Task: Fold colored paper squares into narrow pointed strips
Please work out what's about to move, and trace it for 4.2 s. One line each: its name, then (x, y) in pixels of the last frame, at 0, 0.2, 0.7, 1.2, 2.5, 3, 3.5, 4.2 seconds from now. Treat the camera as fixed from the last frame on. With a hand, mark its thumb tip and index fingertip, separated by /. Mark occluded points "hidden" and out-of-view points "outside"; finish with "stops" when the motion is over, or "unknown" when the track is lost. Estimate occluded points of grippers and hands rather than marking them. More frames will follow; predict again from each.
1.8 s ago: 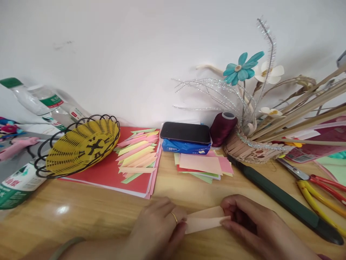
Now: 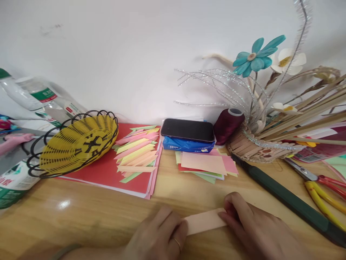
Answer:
peach paper sheet: (205, 221) (205, 221) (206, 221) (203, 222) (208, 221) (203, 224) (204, 228) (218, 228)
left hand: (178, 223)/(188, 227) (178, 223)/(185, 228) (178, 226)/(183, 230) (177, 236)/(184, 225) (191, 248)/(201, 229) outside/(189, 238) outside/(190, 239) (165, 255)/(185, 251)
right hand: (222, 211)/(230, 218) (223, 210)/(230, 213) (224, 209)/(221, 212) (223, 210)/(222, 217) outside/(202, 237) outside/(228, 235) outside/(196, 243) outside/(233, 233)

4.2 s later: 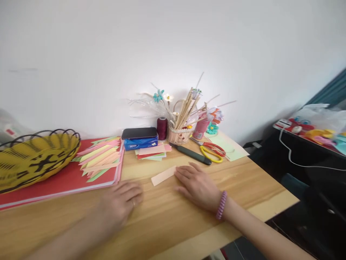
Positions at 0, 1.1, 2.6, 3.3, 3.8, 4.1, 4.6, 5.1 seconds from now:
peach paper sheet: (164, 176) (159, 170) (156, 169) (157, 167) (154, 169) (155, 173) (152, 177) (151, 177)
left hand: (135, 196)/(147, 193) (153, 173)/(145, 181) (159, 176)/(161, 178) (155, 183)/(163, 172) (157, 173)/(153, 180) (154, 173)/(150, 179) (147, 178)/(148, 176) (137, 196)/(144, 189)
right hand: (175, 189)/(172, 175) (164, 174)/(169, 183) (163, 172)/(157, 166) (164, 170)/(157, 166) (162, 172)/(155, 167) (167, 174)/(160, 175) (153, 183)/(152, 189) (151, 186)/(152, 191)

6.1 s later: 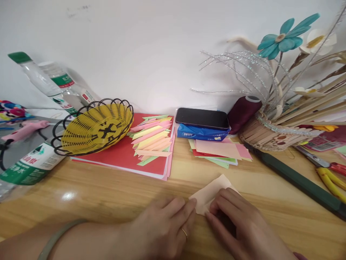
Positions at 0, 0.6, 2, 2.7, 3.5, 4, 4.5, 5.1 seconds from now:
peach paper sheet: (215, 195) (214, 195) (211, 236) (219, 240) (220, 242) (222, 243) (222, 242) (220, 239)
left hand: (189, 225)/(198, 211) (192, 230)/(201, 212) (200, 204)/(197, 200) (203, 199)/(199, 200) (204, 195)/(196, 199) (204, 201)/(199, 203) (204, 208)/(206, 204) (202, 208)/(206, 203)
right hand: (210, 211)/(212, 220) (210, 208)/(214, 221) (220, 232)/(211, 226) (220, 200)/(222, 206) (229, 222)/(215, 218) (228, 221)/(213, 215) (225, 216)/(214, 217) (227, 206)/(206, 186)

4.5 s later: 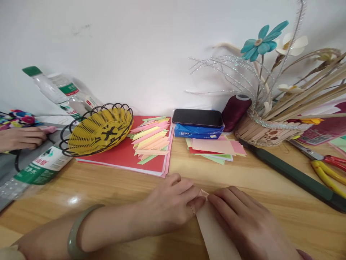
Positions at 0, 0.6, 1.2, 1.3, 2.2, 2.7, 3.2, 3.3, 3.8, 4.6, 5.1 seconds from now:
peach paper sheet: (216, 231) (215, 229) (216, 232) (214, 232) (208, 192) (206, 188) (205, 187) (206, 187) (206, 188) (208, 224) (206, 224)
left hand: (200, 201)/(202, 198) (198, 201)/(202, 197) (198, 208)/(205, 199) (197, 203)/(205, 200) (192, 218)/(197, 209) (193, 225)/(198, 212) (195, 221)/(204, 208) (195, 220)/(203, 208) (197, 216)/(197, 211) (195, 195)/(191, 198) (196, 195)/(190, 195)
right hand: (219, 207)/(210, 209) (222, 199)/(202, 181) (243, 223)/(228, 226) (244, 233)/(230, 231) (215, 213)/(210, 217) (210, 200)/(209, 206) (210, 199)/(208, 205) (209, 199)/(208, 206) (217, 197)/(215, 205) (210, 196)/(216, 202) (210, 208)/(202, 203)

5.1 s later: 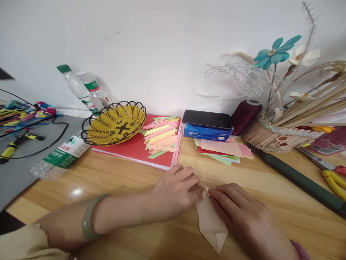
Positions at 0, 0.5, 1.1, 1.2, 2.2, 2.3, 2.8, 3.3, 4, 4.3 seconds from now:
peach paper sheet: (211, 218) (211, 218) (210, 218) (210, 218) (210, 220) (211, 219) (206, 208) (209, 192) (209, 189) (208, 186)
left hand: (203, 191)/(197, 191) (203, 192)/(198, 190) (202, 196)/(199, 196) (202, 197)/(201, 196) (200, 202)/(204, 198) (199, 203)/(203, 198) (205, 198)/(209, 198) (197, 195)/(194, 199) (196, 192)/(197, 195) (198, 191)/(198, 193)
right hand: (217, 203)/(209, 199) (222, 210)/(205, 198) (220, 209)/(204, 198) (221, 208)/(204, 198) (224, 208)/(212, 206) (232, 212)/(216, 207) (232, 216)/(214, 201) (234, 212)/(223, 205) (228, 203)/(223, 204) (226, 196)/(225, 202)

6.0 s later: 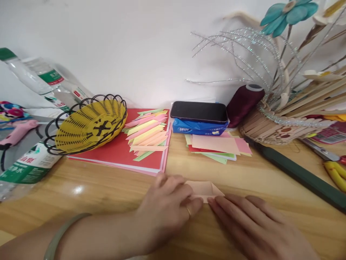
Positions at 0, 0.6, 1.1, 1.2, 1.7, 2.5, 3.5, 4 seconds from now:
peach paper sheet: (201, 191) (200, 194) (201, 195) (207, 195) (214, 206) (212, 211) (214, 205) (215, 202)
left hand: (191, 200)/(198, 199) (178, 217)/(182, 209) (172, 219)/(180, 205) (174, 226)/(184, 210) (206, 217)/(218, 217) (189, 208)/(188, 205) (199, 213)/(203, 203) (198, 204)/(206, 194)
right hand: (236, 226)/(209, 209) (253, 231)/(214, 207) (254, 239)/(221, 212) (259, 244)/(224, 216) (255, 242)/(223, 223) (240, 226)/(225, 208) (238, 221)/(223, 209) (235, 213)/(221, 199)

